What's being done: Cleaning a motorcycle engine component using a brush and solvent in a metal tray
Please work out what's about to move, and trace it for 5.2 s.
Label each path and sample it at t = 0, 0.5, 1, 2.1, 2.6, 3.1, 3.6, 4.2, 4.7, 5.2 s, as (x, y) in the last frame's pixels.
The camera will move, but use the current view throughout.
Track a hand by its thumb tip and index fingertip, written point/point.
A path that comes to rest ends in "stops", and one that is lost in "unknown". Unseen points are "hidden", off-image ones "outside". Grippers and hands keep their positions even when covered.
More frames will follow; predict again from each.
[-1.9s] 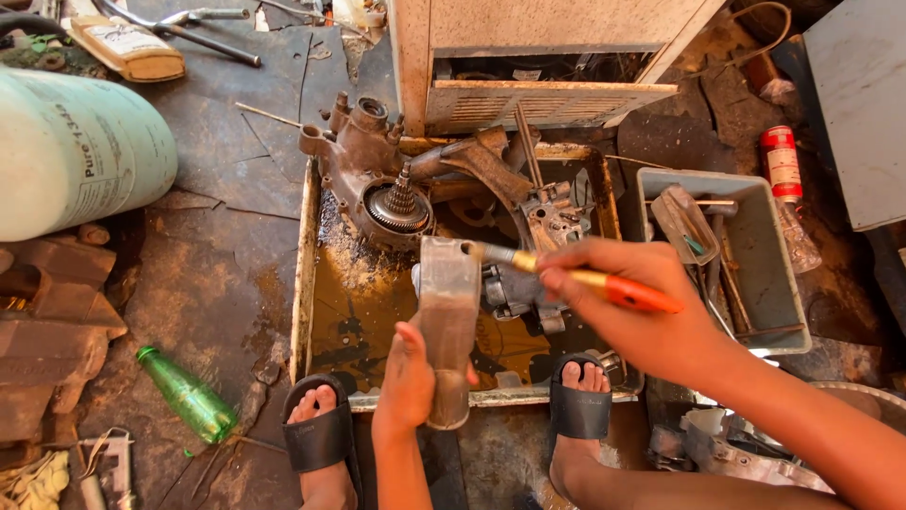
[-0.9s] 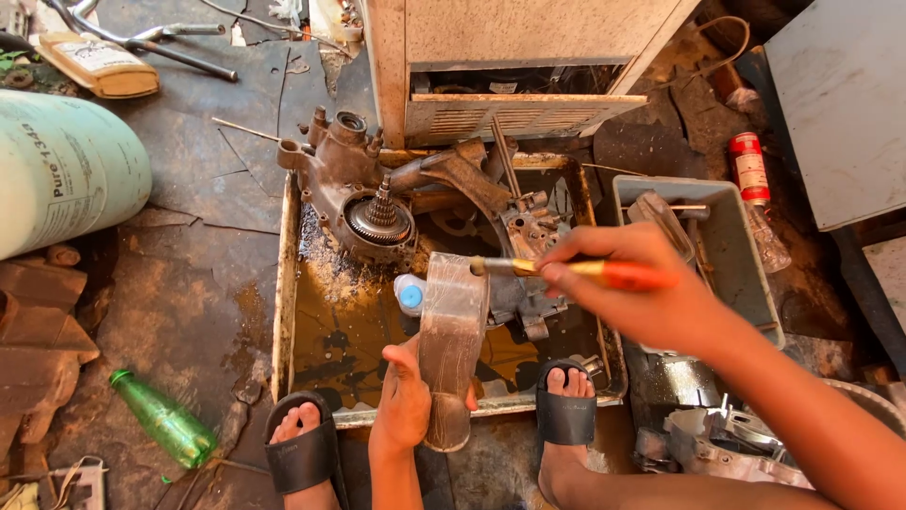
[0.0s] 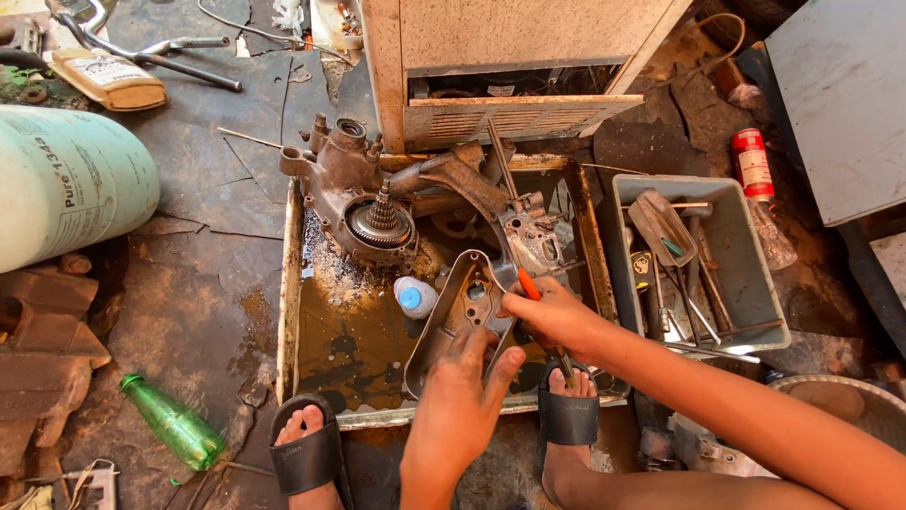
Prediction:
metal engine cover: (459, 319) (468, 369) (441, 375) (326, 369) (312, 371) (344, 359) (366, 353) (384, 354) (367, 352) (379, 352)
orange-handled paintbrush: (539, 309) (517, 293) (498, 298) (447, 305) (510, 312) (446, 329) (482, 325) (473, 327) (445, 339) (445, 340)
clear plastic bottle with blue cap: (413, 297) (413, 297) (413, 297) (416, 296) (454, 288) (425, 335) (455, 355) (435, 346) (413, 346) (436, 349)
left hand: (516, 351)/(498, 330) (381, 335)/(453, 313) (394, 334)/(454, 297) (268, 358)/(330, 318) (253, 356)/(328, 317) (287, 349)/(343, 315) (320, 325)/(353, 311) (335, 329)/(371, 313) (320, 318)/(361, 303) (331, 325)/(371, 313)
right hand: (502, 304)/(508, 316) (490, 320)/(478, 321) (457, 316)/(462, 303) (430, 303)/(425, 290) (471, 296)/(476, 301) (436, 335)/(423, 311) (455, 343)/(450, 337) (444, 347)/(440, 324) (394, 377)/(404, 302) (416, 373)/(416, 326)

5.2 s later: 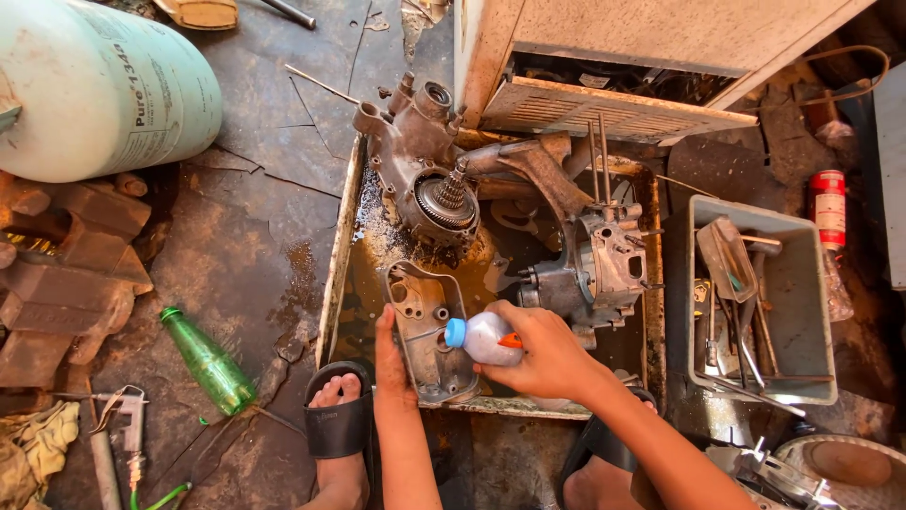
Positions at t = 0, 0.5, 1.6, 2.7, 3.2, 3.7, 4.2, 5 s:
metal engine cover: (430, 334) (422, 330) (443, 329) (457, 336) (448, 336) (442, 337) (436, 346) (449, 344)
orange-handled paintbrush: (515, 341) (575, 318) (506, 346) (500, 344) (509, 359) (497, 369) (533, 335) (493, 341)
clear plastic bottle with blue cap: (510, 351) (533, 348) (531, 383) (522, 378) (520, 390) (517, 403) (529, 392) (518, 417)
left hand: (388, 299)/(426, 292) (377, 301)/(410, 291) (424, 309)/(436, 296) (429, 317)/(451, 310) (414, 320)/(440, 310) (404, 318)/(433, 307) (394, 312)/(425, 296) (424, 320)/(454, 322)
right hand: (480, 370)/(485, 320) (514, 337)/(527, 296) (475, 371)/(499, 343) (477, 357)/(497, 346) (479, 372)/(490, 359) (476, 388)/(477, 375) (486, 349)/(498, 343) (465, 367)/(484, 346)

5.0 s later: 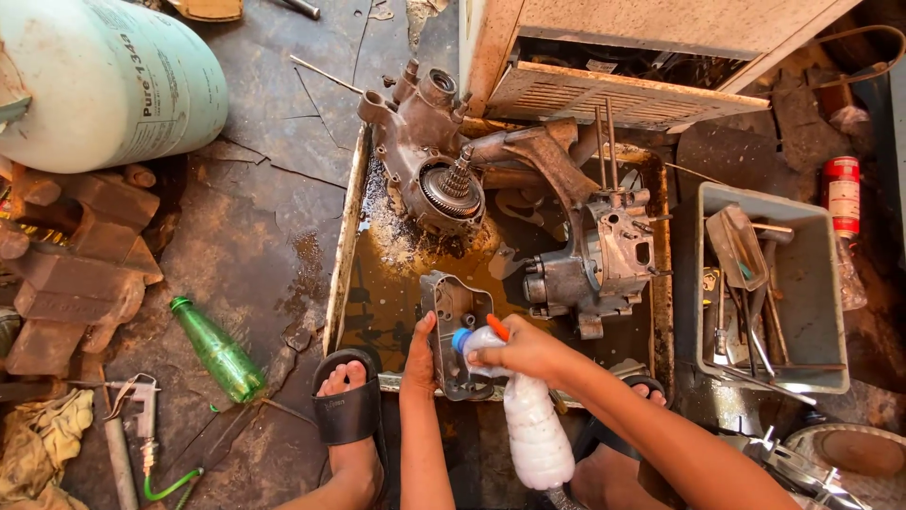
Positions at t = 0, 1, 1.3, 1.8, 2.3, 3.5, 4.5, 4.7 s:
metal engine cover: (456, 333) (455, 331) (460, 329) (464, 330) (468, 331) (430, 333) (467, 335) (480, 330)
orange-handled paintbrush: (500, 330) (512, 335) (518, 325) (500, 317) (500, 341) (557, 284) (543, 337) (520, 341)
clear plastic bottle with blue cap: (525, 405) (514, 414) (525, 407) (534, 364) (533, 376) (517, 270) (524, 262) (524, 262)
left hand: (431, 309)/(461, 312) (421, 308)/(448, 301) (429, 308)/(457, 302) (432, 306)/(459, 303) (436, 307)/(461, 306) (386, 314)/(442, 292) (416, 298)/(469, 279) (428, 276)/(472, 281)
right hand: (471, 355)/(491, 335) (467, 338)/(481, 354) (476, 347)/(498, 342) (485, 336)/(490, 321) (487, 355)/(490, 339) (514, 276)/(523, 268) (518, 343)/(517, 344) (501, 346)/(512, 342)

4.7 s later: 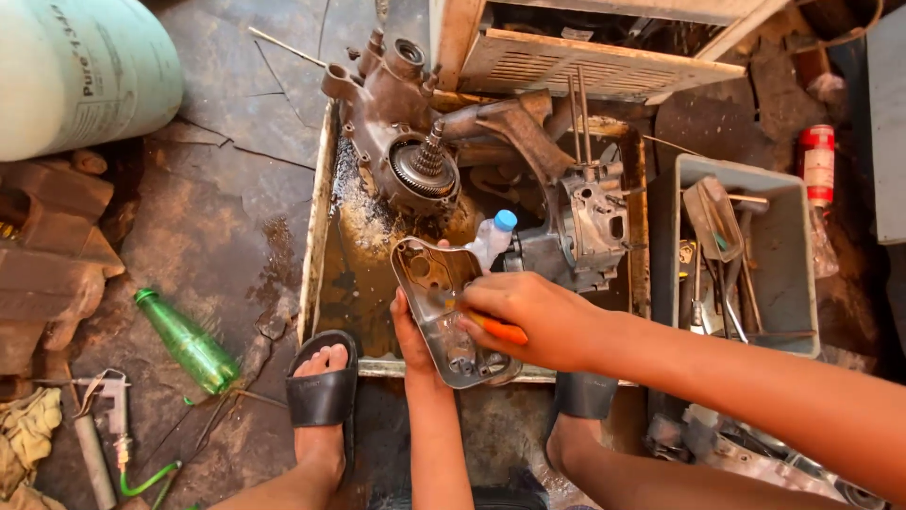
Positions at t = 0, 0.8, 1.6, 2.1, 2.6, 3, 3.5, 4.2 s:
orange-handled paintbrush: (484, 323) (481, 314) (498, 346) (498, 368) (500, 358) (483, 349) (471, 315) (473, 349)
left hand: (391, 261)/(438, 264) (402, 278)/(439, 260) (393, 279)/(454, 256) (385, 277)/(458, 254) (386, 281)/(453, 260) (387, 285)/(442, 264) (395, 272)/(437, 249) (395, 282)/(445, 255)
right hand: (465, 328)/(476, 324) (459, 308)/(470, 317) (472, 353)/(486, 358) (471, 359)/(495, 360) (470, 355)/(491, 362) (461, 343)/(481, 352) (456, 311)/(468, 317) (458, 334)/(463, 331)

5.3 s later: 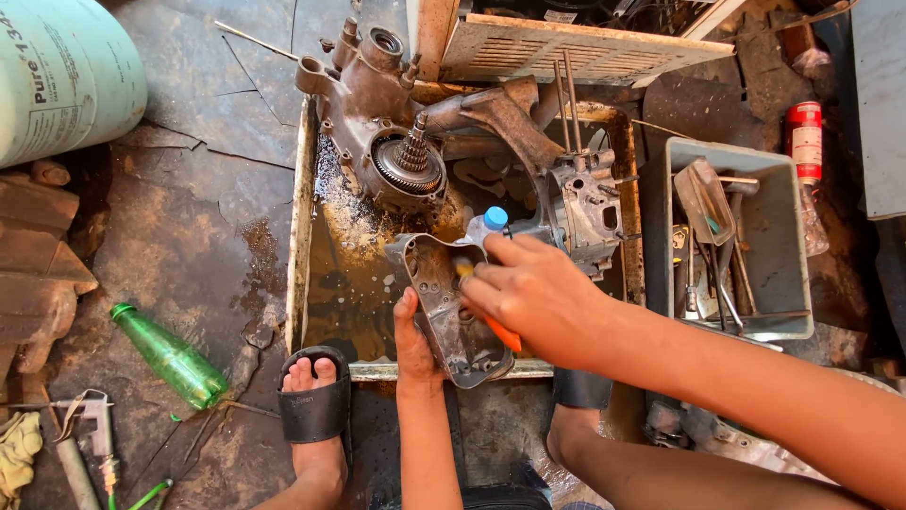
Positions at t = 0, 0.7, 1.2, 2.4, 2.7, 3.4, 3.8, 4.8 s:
metal engine cover: (452, 310) (454, 308) (451, 303) (469, 306) (475, 315) stops
orange-handled paintbrush: (486, 302) (497, 286) (502, 296) (495, 296) (486, 269) (492, 271) (493, 300) (508, 309)
left hand: (402, 288)/(439, 268) (409, 278)/(451, 260) (394, 276)/(435, 249) (423, 261)/(463, 252) (428, 268)/(476, 257) (431, 264)/(477, 253) (434, 267)/(482, 264) (440, 263)/(490, 264)
right hand: (483, 306)/(479, 303) (478, 290)/(491, 294) (483, 295)/(493, 299) (479, 287)/(488, 286) (476, 274)/(489, 274) (476, 284)/(479, 281) (479, 311)/(472, 305) (515, 311)/(504, 317)

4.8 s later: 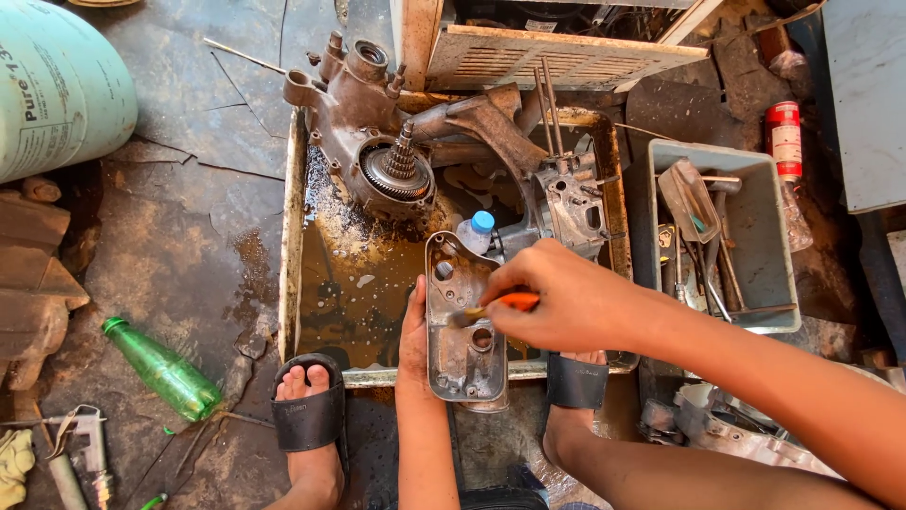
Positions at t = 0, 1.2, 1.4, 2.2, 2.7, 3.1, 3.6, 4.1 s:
metal engine cover: (464, 319) (474, 321) (474, 323) (465, 317) (470, 311) (453, 312) (442, 312) (421, 307)
orange-handled paintbrush: (494, 306) (515, 293) (501, 310) (490, 262) (486, 266) (489, 261) (481, 286) (478, 315)
left hand: (429, 265)/(478, 264) (441, 280)/(491, 278) (440, 279)/(486, 277) (426, 271)/(469, 267) (438, 273)/(470, 273) (416, 281)/(446, 272) (395, 300)/(418, 248) (390, 302)/(416, 254)
right hand: (500, 307)/(491, 314) (533, 304)/(522, 298) (527, 297)/(515, 305) (518, 298)/(505, 303) (537, 309)/(503, 288) (514, 286)/(496, 286) (524, 317)/(495, 302) (537, 339)/(493, 316)

